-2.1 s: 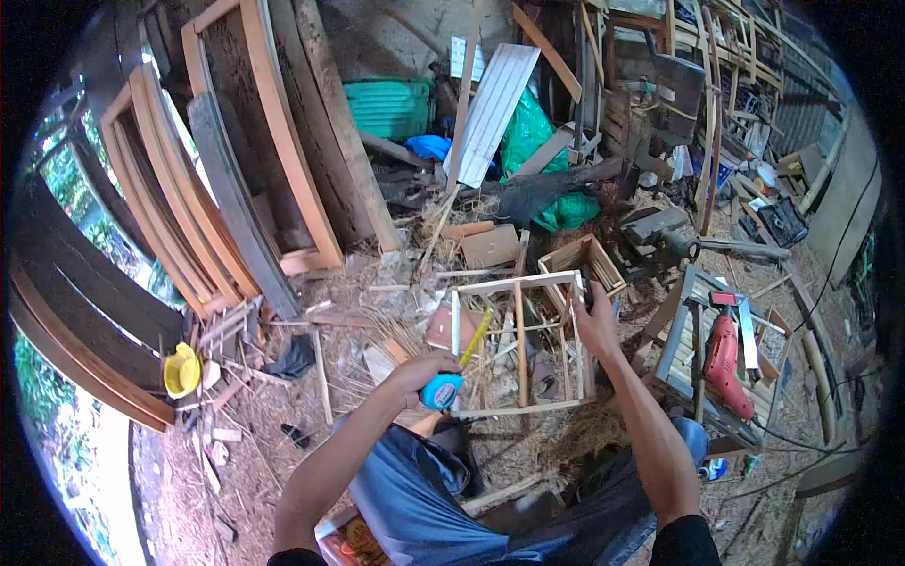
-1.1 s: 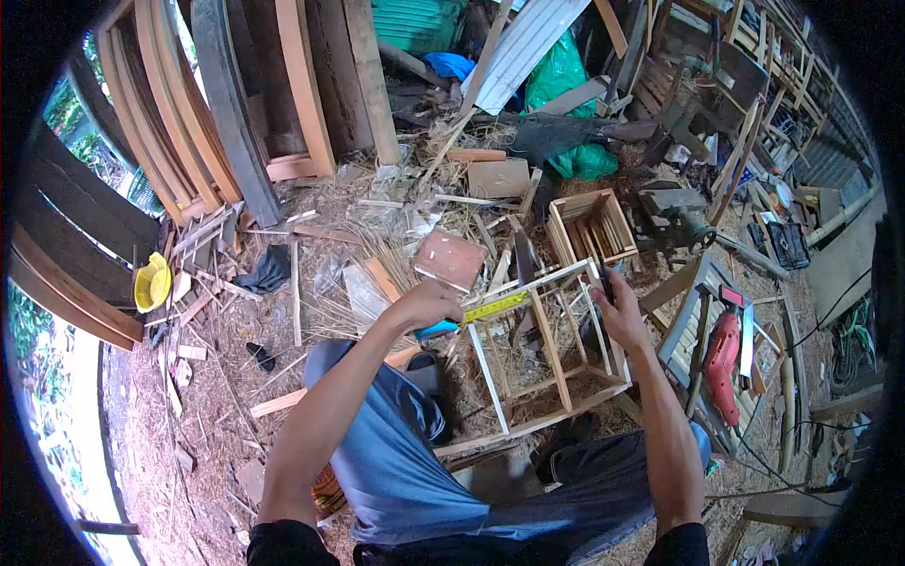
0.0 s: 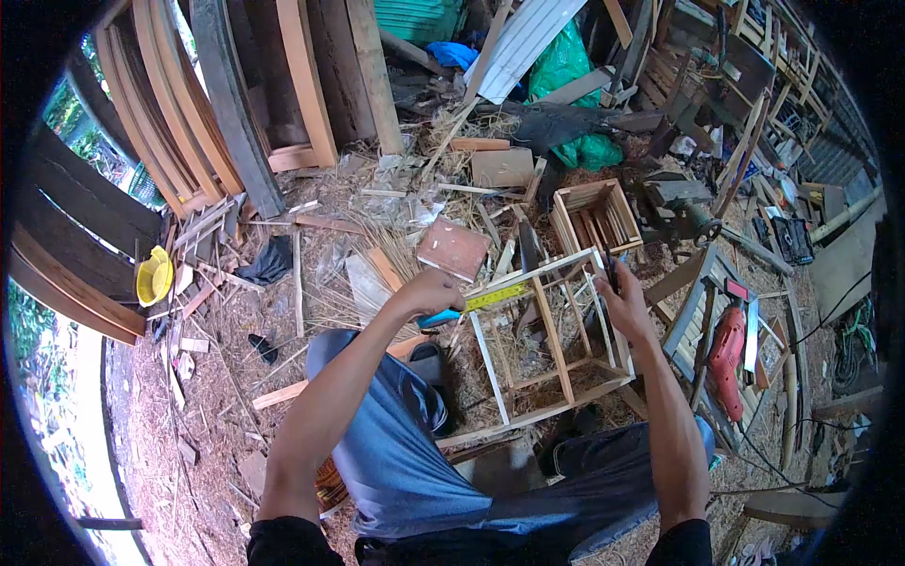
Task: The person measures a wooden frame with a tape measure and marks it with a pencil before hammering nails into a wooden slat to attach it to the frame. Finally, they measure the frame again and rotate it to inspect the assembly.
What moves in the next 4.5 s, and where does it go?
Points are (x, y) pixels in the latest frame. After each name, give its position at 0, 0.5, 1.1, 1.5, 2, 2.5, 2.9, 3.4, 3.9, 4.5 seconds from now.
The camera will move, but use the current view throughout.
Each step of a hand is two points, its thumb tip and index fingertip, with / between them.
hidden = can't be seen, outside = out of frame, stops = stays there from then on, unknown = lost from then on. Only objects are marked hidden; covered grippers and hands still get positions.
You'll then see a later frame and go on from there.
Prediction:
light wooden slat frame: (549, 345) (557, 311) (547, 302) (549, 303) (548, 305) (581, 313) (580, 323) (575, 305) (571, 277) (578, 274)
blue and pink tape measure: (440, 316) (442, 342) (446, 354) (447, 355) (440, 339) (525, 278) (682, 311) (699, 326) stops
left hand: (460, 302)/(455, 301) (467, 338)/(467, 332) (473, 350)/(470, 348) (475, 353)/(474, 349) (463, 329)/(461, 327) (542, 217)/(536, 226) (670, 285)/(652, 248) (545, 366)/(570, 339) (545, 319)/(563, 303) (550, 303)/(564, 296)
right hand: (596, 276)/(598, 257) (618, 260)/(621, 244) (611, 264)/(622, 249) (610, 267)/(630, 249) (608, 266)/(619, 252) (650, 264)/(645, 264) (691, 304)/(694, 303) (687, 330)/(716, 321) (708, 333)/(716, 325) (595, 325)/(601, 294)

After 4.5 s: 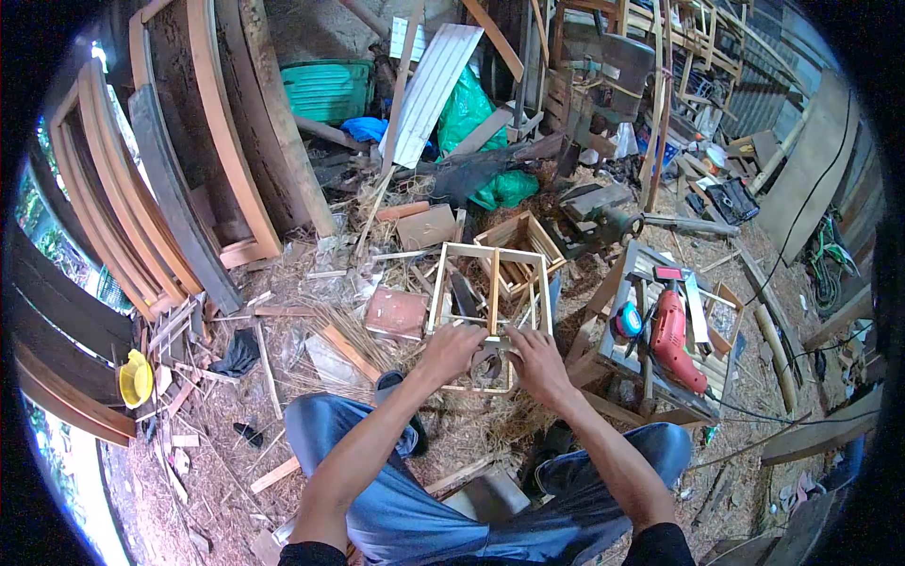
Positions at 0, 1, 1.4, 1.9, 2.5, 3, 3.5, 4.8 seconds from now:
light wooden slat frame: (489, 311) (486, 348) (487, 349) (489, 354) (489, 351) (503, 330) stops
blue and pink tape measure: (628, 323) (628, 323) (628, 323) (628, 323) (628, 323) (628, 323) (625, 313) (588, 348)
left hand: (471, 342)/(481, 333) (477, 347)/(479, 327) (451, 339)/(442, 297) (443, 317)/(431, 287) (445, 312)/(440, 294) (457, 332)/(440, 304) (460, 332)/(433, 305) (522, 342)/(519, 340)
right hand: (515, 351)/(512, 323) (495, 352)/(496, 320) (507, 341)/(508, 308) (535, 321)/(559, 289) (544, 325)/(544, 315) (568, 334)/(568, 340) (616, 319)/(635, 296) (577, 348)/(585, 340)

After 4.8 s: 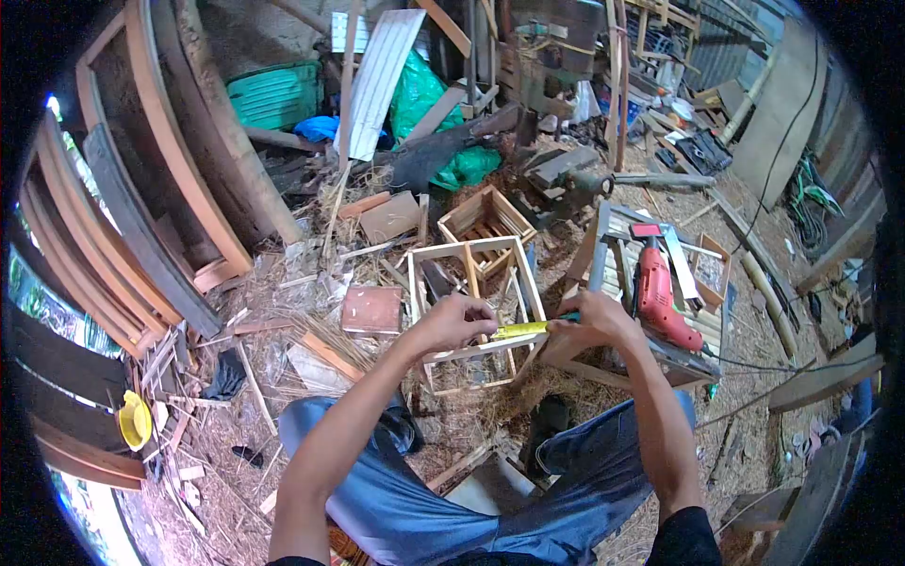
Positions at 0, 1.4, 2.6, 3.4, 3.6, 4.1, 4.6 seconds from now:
blue and pink tape measure: (567, 320) (552, 332) (548, 338) (549, 338) (549, 338) (549, 340) (551, 346)
left hand: (493, 323)/(491, 321) (487, 348)/(481, 341) stops
right hand: (555, 322)/(563, 312) (544, 338)/(548, 328) (540, 344)/(546, 338) stops

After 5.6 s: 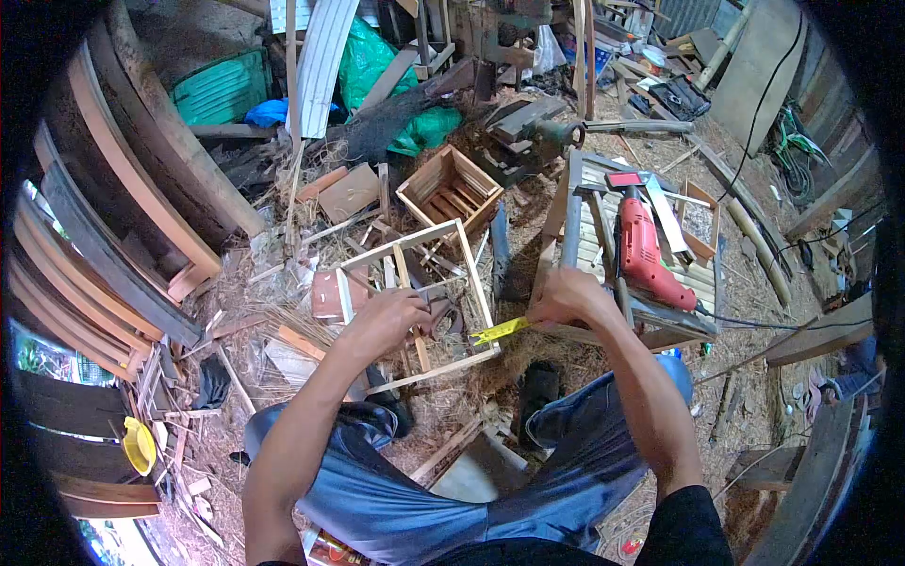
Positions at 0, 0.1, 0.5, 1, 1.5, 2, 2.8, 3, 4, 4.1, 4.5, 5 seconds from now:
light wooden slat frame: (417, 306) (417, 304) (415, 297) (408, 285) (390, 285) (416, 313) (415, 329) (414, 328) (393, 316) (399, 304) (441, 267) (431, 269)
blue and pink tape measure: (542, 317) (542, 317) (543, 316) (557, 286) (563, 252) (526, 283) (516, 277) (514, 279) (513, 288) (528, 284) (588, 251) (596, 257)
left hand: (407, 333)/(419, 326) (406, 331)/(419, 325) (402, 323)/(415, 313) (392, 304)/(407, 295) (395, 265)/(398, 249) (416, 284)/(403, 277) (430, 302)/(411, 293) (423, 302)/(409, 294) (408, 286)/(402, 253) (411, 284)/(401, 241) (432, 303)/(419, 264) (442, 282)/(434, 278)
right hand: (537, 318)/(554, 306) (534, 313)/(549, 302) (536, 310)/(553, 301) (547, 282)/(562, 278) (550, 239)/(556, 245) (516, 272)/(525, 270) (504, 273)/(515, 264) (504, 274)/(514, 264) (504, 285)/(512, 274) (514, 268)/(528, 268) (587, 241)/(600, 217) (489, 286)/(503, 276)

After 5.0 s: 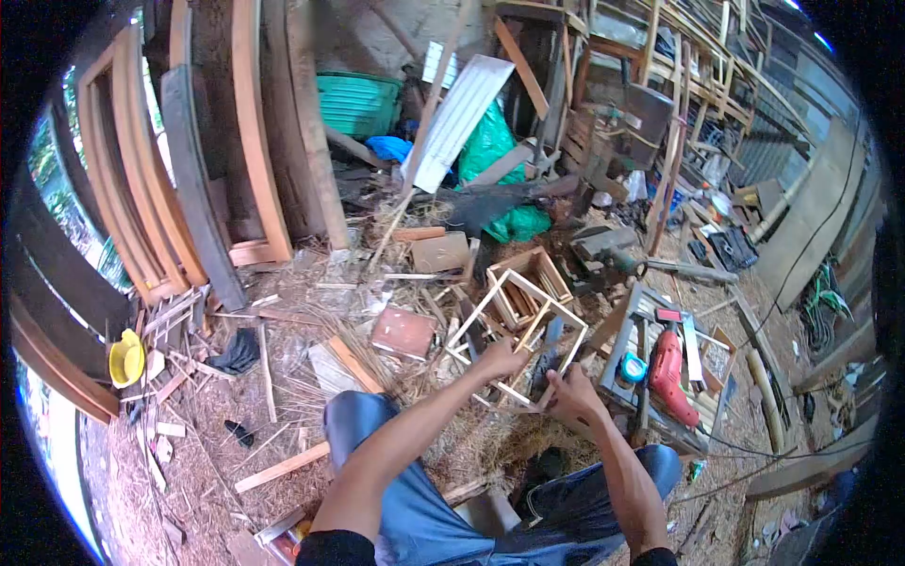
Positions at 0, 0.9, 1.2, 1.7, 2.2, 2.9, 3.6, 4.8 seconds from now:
light wooden slat frame: (515, 340) (411, 293) (398, 329) (389, 353) stops
left hand: (525, 351)/(515, 347) (444, 289)/(447, 294) (442, 324)/(442, 328) (680, 375)/(679, 367) (715, 355)/(713, 356) (729, 352)/(726, 349) (710, 354)/(718, 345) (650, 301)/(651, 296)
right hand: (554, 366)/(564, 363) (554, 364)/(558, 345) (591, 378)/(591, 366) (710, 360)/(708, 357) (725, 370)/(722, 367) (726, 363)/(725, 359) (721, 366)/(719, 365) (662, 302)/(659, 304)

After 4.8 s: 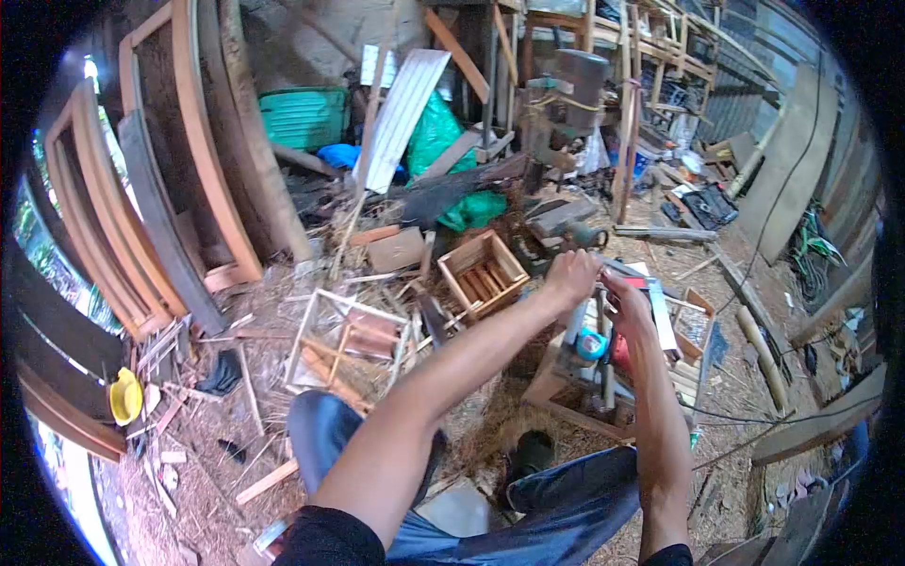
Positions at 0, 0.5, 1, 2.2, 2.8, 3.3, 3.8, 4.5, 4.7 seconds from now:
light wooden slat frame: (349, 351) (349, 351) (349, 351) (423, 299) (565, 245) (603, 241) (598, 267) stops
blue and pink tape measure: (590, 344) (590, 344) (590, 344) (592, 345) (686, 342) (699, 368) stops
claw hammer with wooden handle: (605, 347) (604, 358) (627, 289) (625, 381) (698, 384) (682, 408) (700, 411) (666, 358) (663, 362)
left hand: (592, 271)/(593, 266) (402, 318)/(399, 311) (379, 312)/(378, 307) (427, 175)/(437, 184) (570, 104)/(578, 119) (615, 144)/(622, 156) (561, 210)/(572, 214) (568, 247)/(578, 256) (568, 291)/(577, 298)
right hand: (607, 271)/(604, 273) (601, 305)/(603, 306) (621, 277)/(627, 270) (573, 356)/(588, 327) (677, 352)/(698, 336) (665, 376)/(674, 355) (678, 385)/(681, 369) (655, 299)/(656, 310) (654, 301)/(659, 310)

